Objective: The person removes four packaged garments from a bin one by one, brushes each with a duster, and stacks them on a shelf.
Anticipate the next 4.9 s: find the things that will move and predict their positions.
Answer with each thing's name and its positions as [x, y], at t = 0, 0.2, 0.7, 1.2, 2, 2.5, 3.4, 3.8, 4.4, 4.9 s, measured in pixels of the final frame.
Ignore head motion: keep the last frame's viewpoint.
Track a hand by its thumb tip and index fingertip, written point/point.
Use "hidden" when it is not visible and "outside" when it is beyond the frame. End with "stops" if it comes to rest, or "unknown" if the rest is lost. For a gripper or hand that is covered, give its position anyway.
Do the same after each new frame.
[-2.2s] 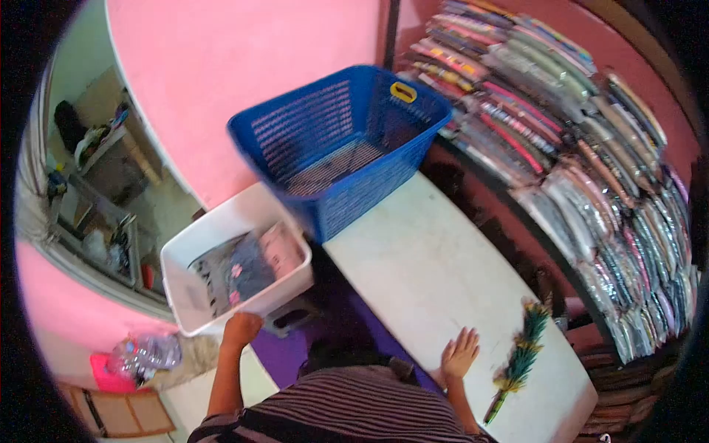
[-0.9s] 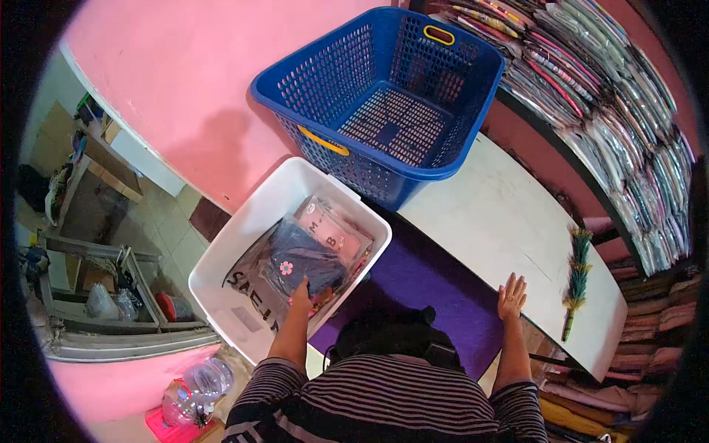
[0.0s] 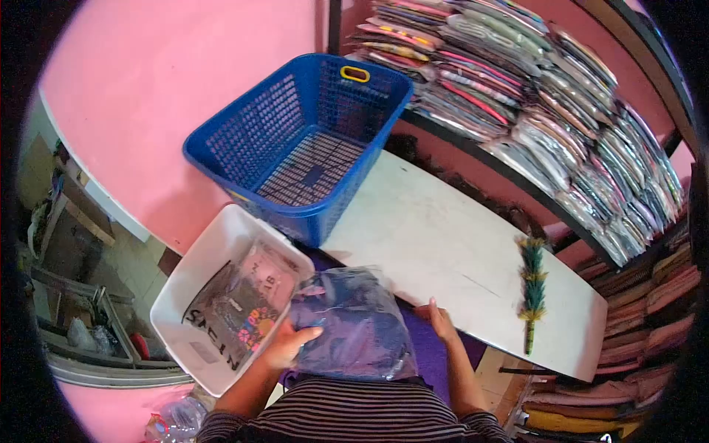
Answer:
green and yellow feather duster: [533, 293] [533, 293] [534, 290] [467, 292] [511, 293] [547, 300] [494, 280] [485, 289] [496, 272] [481, 299]
packaged denim garment with flower: [352, 327] [424, 316] [470, 279] [474, 273] [473, 269] [503, 264] [479, 271] stops
left hand: [321, 331]/[323, 311] [415, 317]/[418, 302] [438, 289]/[433, 285] [434, 296]/[431, 289] [452, 267]/[437, 260] [495, 307]/[502, 301] [440, 287]/[434, 285] [449, 301]/[437, 302] stops
right hand: [430, 301]/[419, 308] [457, 289]/[445, 282] [530, 312]/[547, 306] [509, 324]/[509, 317] [521, 337]/[519, 337] [543, 335]/[539, 338] [519, 321]/[521, 318] [515, 328]/[517, 324] [511, 314]/[512, 312] [508, 342]/[512, 336]

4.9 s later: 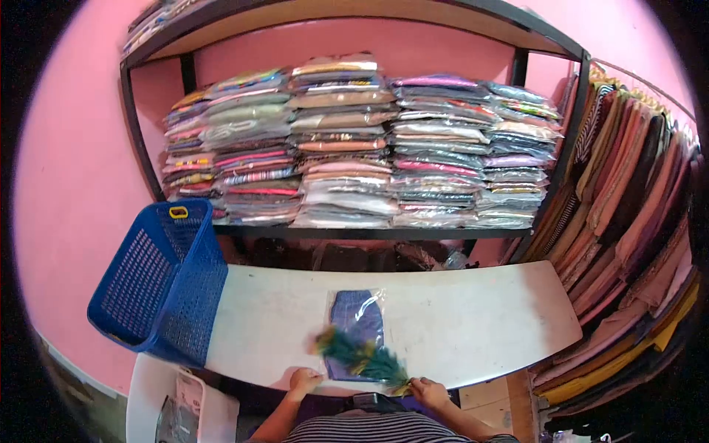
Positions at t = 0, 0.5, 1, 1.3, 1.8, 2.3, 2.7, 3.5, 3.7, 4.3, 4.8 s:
green and yellow feather duster: [367, 359] [434, 322] stops
packaged denim garment with flower: [356, 334] [357, 336] [357, 333] [357, 332] [397, 227] [447, 62] [435, 73] stops
left hand: [324, 378]/[319, 379] [334, 361]/[324, 358] [335, 353]/[330, 333] [332, 349]/[328, 320] [362, 277]/[351, 230] [424, 73]/[412, 45] [406, 66]/[387, 51] [310, 308]/[305, 295] [299, 361]/[293, 349] [297, 379]/[286, 360] [289, 428]/[272, 414]
right hand: [413, 387]/[416, 379] [424, 357]/[432, 348] [373, 361]/[381, 352] [375, 359]/[381, 339] [427, 288]/[437, 260] [478, 82]/[480, 60] [469, 68]/[474, 55] [452, 292]/[452, 288] [417, 354]/[416, 345] [395, 367]/[396, 355] [394, 369]/[394, 356]

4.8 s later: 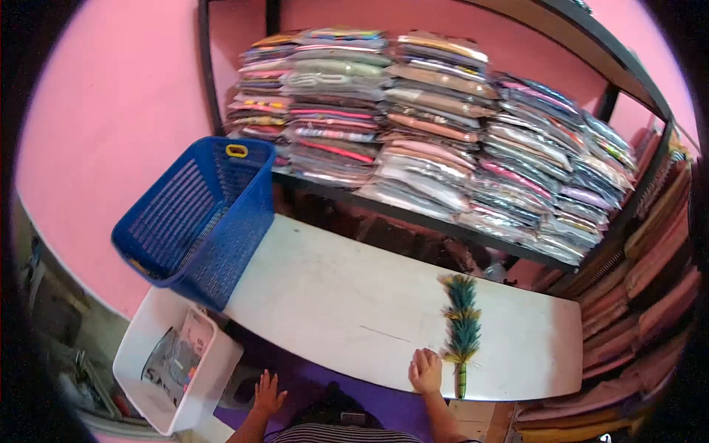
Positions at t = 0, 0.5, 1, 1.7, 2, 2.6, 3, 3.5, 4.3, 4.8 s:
green and yellow feather duster: [463, 332] [463, 332] [463, 332] [463, 332] [463, 332] [463, 332] [465, 329] [396, 348] [487, 338] [416, 336]
packaged gray sunshine-print shirt: [177, 357] [177, 357] [189, 372] [191, 368] [171, 346] [279, 347] [387, 324] [393, 328] [395, 297] [395, 325]
left hand: [289, 394]/[277, 375] [245, 404]/[244, 401] [196, 394]/[192, 394] [182, 374]/[184, 373] [161, 353]/[162, 356] [267, 350]/[269, 343] [364, 340]/[364, 335] [357, 357]/[353, 356] [407, 312]/[407, 292] [354, 333]/[345, 320]
right hand: [414, 365]/[419, 352] [388, 365]/[399, 350] [311, 356]/[326, 336] [308, 354]/[326, 336] unknown

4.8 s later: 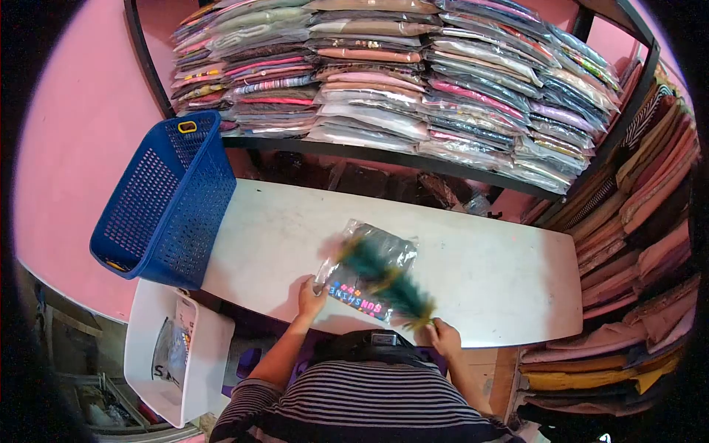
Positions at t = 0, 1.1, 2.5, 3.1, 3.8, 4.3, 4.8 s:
green and yellow feather duster: [390, 282] [465, 280] [416, 286] [385, 293] [395, 290] [438, 292] [470, 272]
packaged gray sunshine-print shirt: [369, 272] [364, 216] [370, 274] stops
left hand: [326, 286]/[314, 275] [353, 239]/[344, 239] [329, 311]/[334, 299] [327, 316]/[331, 303] [325, 312]/[330, 303] [325, 312]/[330, 304] [332, 298]/[323, 286]
right hand: [430, 325]/[435, 323] [469, 321]/[466, 330] [448, 327]/[453, 323] [423, 331]/[431, 331] [427, 329]/[433, 328] [463, 337]/[468, 332] [439, 325]/[459, 307]

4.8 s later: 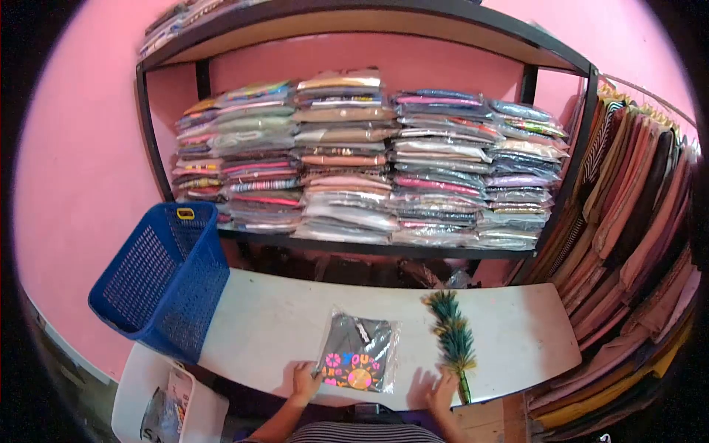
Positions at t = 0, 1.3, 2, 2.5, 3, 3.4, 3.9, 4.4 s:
packaged gray sunshine-print shirt: [359, 352] [394, 259] [439, 73] [439, 90] stops
left hand: [325, 373]/[315, 364] [348, 294]/[351, 252] [412, 74]/[378, 51] [401, 84]/[376, 60] [303, 376]/[285, 357] [298, 382]/[278, 362] [291, 406]/[275, 389] outside/[264, 441]
right hand: [428, 388]/[445, 369] [425, 302]/[445, 262] [470, 79]/[484, 67] [486, 89]/[501, 80] [422, 377]/[424, 363] [417, 378]/[419, 366] [420, 381]/[422, 371] [391, 390]/[402, 376]

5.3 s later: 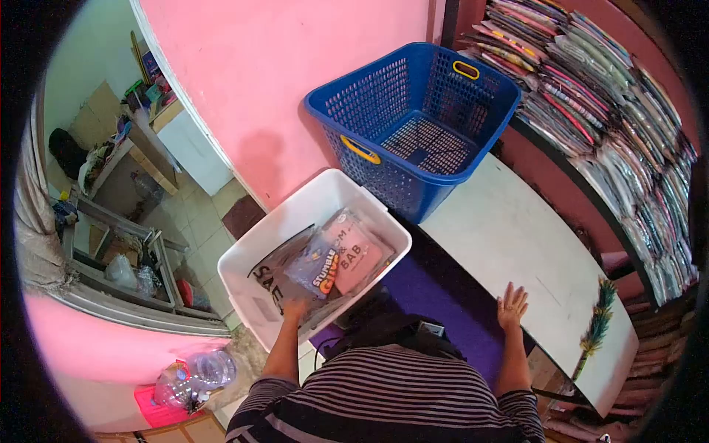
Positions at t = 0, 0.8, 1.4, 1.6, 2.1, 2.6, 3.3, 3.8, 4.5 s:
green and yellow feather duster: [595, 329] [595, 329] [595, 329] [595, 329] [595, 329] [595, 329] [570, 310] [541, 324] [606, 327]
packaged blue Stumble Guys shirt: [314, 269] [318, 256] [429, 259] [489, 287] [537, 287] [544, 288] [544, 289] [537, 296] [577, 292]
left hand: [303, 299]/[295, 295] [316, 274]/[313, 276] [389, 257]/[389, 242] [471, 265]/[470, 255] [509, 291]/[503, 283] [516, 302]/[513, 285] [512, 306]/[512, 288] [518, 272]/[511, 272] [585, 314]/[585, 293]
right hand: [499, 298]/[513, 284] [499, 299]/[512, 286] [492, 285]/[482, 288] [536, 290]/[518, 283] [560, 327]/[574, 315] [566, 353]/[573, 342] [562, 356]/[564, 358] [553, 377]/[555, 373] [583, 366]/[579, 367]

